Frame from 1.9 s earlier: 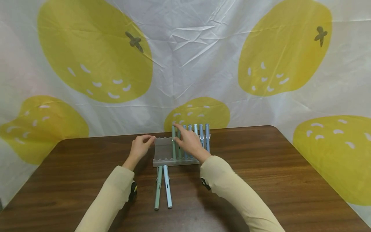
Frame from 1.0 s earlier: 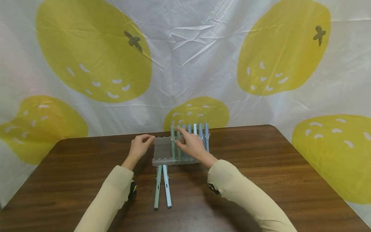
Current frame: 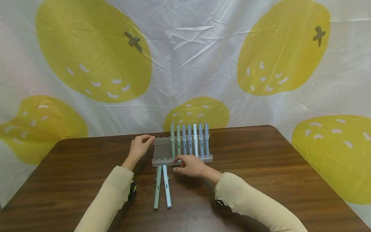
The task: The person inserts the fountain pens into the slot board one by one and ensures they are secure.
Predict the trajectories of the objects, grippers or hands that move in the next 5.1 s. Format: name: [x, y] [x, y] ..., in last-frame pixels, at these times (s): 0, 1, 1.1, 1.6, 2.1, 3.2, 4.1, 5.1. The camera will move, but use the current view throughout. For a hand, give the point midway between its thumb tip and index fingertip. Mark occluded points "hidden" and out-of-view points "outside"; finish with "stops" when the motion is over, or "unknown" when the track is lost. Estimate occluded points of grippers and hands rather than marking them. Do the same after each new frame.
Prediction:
light blue fountain pen: [167, 187] [167, 187] [167, 187] [182, 185] [185, 187] [188, 185] [185, 185] [178, 156]
right hand: [176, 163] [169, 167] [169, 167] [175, 168] [176, 170] [176, 169] [175, 162] [176, 136]

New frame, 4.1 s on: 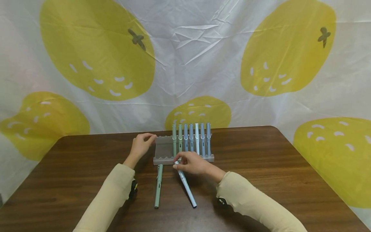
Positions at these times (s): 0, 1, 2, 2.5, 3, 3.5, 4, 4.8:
light blue fountain pen: [186, 184] [180, 155] [172, 140] [170, 144] stops
right hand: [177, 161] [178, 135] [175, 124] [171, 130] stops

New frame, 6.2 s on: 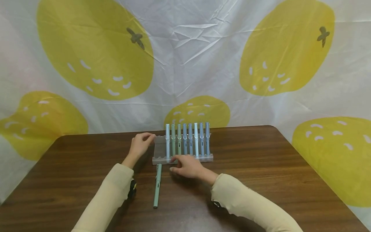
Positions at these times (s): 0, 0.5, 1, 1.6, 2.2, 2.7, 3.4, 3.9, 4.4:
green fountain pen: [158, 186] [158, 186] [158, 186] [158, 187] [155, 189] [159, 192] [172, 188] [173, 169] [168, 148]
right hand: [173, 163] [165, 165] [162, 166] [162, 167] [162, 168] [164, 170] [169, 163] [170, 146] [168, 130]

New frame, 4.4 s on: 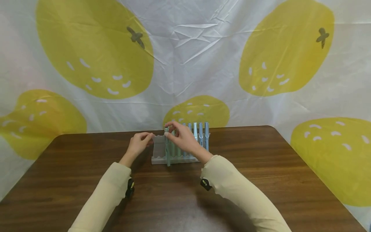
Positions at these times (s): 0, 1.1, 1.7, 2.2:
green fountain pen: [168, 148] [161, 143] [161, 143] hidden

